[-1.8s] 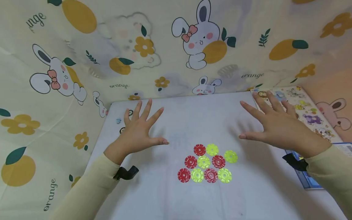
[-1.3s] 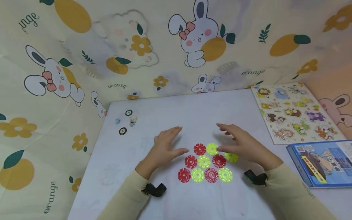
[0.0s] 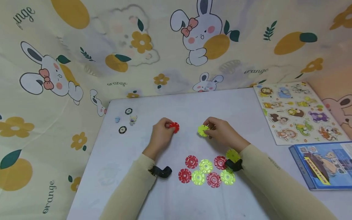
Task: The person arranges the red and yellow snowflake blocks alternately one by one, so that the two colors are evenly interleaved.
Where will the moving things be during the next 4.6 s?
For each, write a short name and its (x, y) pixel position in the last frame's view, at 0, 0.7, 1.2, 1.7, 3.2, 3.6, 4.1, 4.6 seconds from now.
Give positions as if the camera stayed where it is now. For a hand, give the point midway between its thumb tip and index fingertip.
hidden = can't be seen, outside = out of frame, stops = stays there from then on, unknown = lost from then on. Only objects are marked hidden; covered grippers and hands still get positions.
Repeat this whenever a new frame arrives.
red snowflake block: (174, 127) (156, 119) (156, 121) (158, 121) (155, 122) stops
yellow snowflake block: (203, 130) (184, 120) (172, 120) (169, 120) (165, 120) stops
red snowflake block: (220, 163) (220, 163) (220, 163) (220, 163) (220, 163) (222, 162) (221, 149) (198, 131)
left hand: (177, 126) (164, 127) (164, 128) (165, 128) (172, 128) stops
right hand: (206, 129) (188, 127) (176, 127) (171, 130) (225, 140) (224, 161) (223, 146) (203, 129)

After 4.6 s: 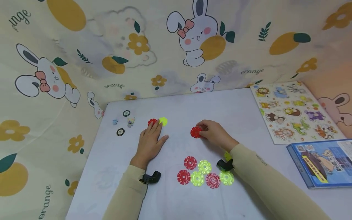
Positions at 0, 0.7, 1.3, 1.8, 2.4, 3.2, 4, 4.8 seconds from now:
red snowflake block: (196, 132) (185, 126) (179, 123) (172, 120) stops
yellow snowflake block: (228, 156) (228, 156) (228, 156) (228, 156) (228, 156) (228, 156) (228, 156) (221, 148)
right hand: (201, 130) (188, 132) (183, 136) (176, 133) unknown

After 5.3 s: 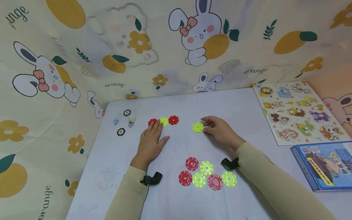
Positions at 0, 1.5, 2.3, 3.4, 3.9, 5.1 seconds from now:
yellow snowflake block: (198, 127) hidden (184, 119) stops
red snowflake block: (192, 164) (192, 164) (192, 164) (193, 160) (206, 131) (194, 118)

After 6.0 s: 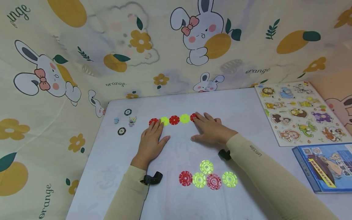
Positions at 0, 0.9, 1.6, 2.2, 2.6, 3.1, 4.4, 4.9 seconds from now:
yellow snowflake block: (206, 167) (206, 167) (207, 169) (209, 168) (216, 135) (211, 120) (206, 116) (206, 116)
right hand: (195, 128) (212, 152) (209, 168) (212, 164) (221, 133) (217, 122) (207, 126) (207, 126)

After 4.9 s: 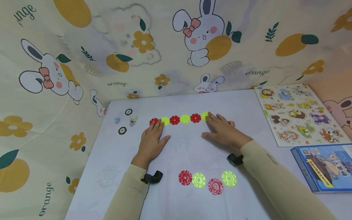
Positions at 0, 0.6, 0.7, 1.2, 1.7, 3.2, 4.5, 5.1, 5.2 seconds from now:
red snowflake block: (185, 178) (185, 178) (185, 178) (185, 178) (204, 144) (218, 114) stops
right hand: (207, 126) (193, 155) (189, 163) (187, 176) (208, 142) (217, 124) (216, 124) (218, 129) (215, 136)

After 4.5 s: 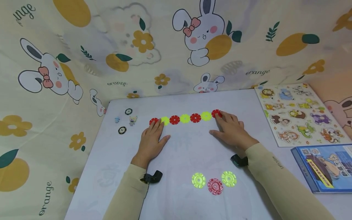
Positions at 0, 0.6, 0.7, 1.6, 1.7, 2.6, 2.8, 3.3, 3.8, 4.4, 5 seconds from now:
yellow snowflake block: (199, 180) (199, 180) (199, 180) (202, 171) (208, 162) (232, 116) (231, 114) stops
right hand: (216, 124) (218, 129) (215, 136) (205, 167) (210, 156) (234, 123) (232, 123) (229, 122) (229, 123) (232, 119) (226, 142)

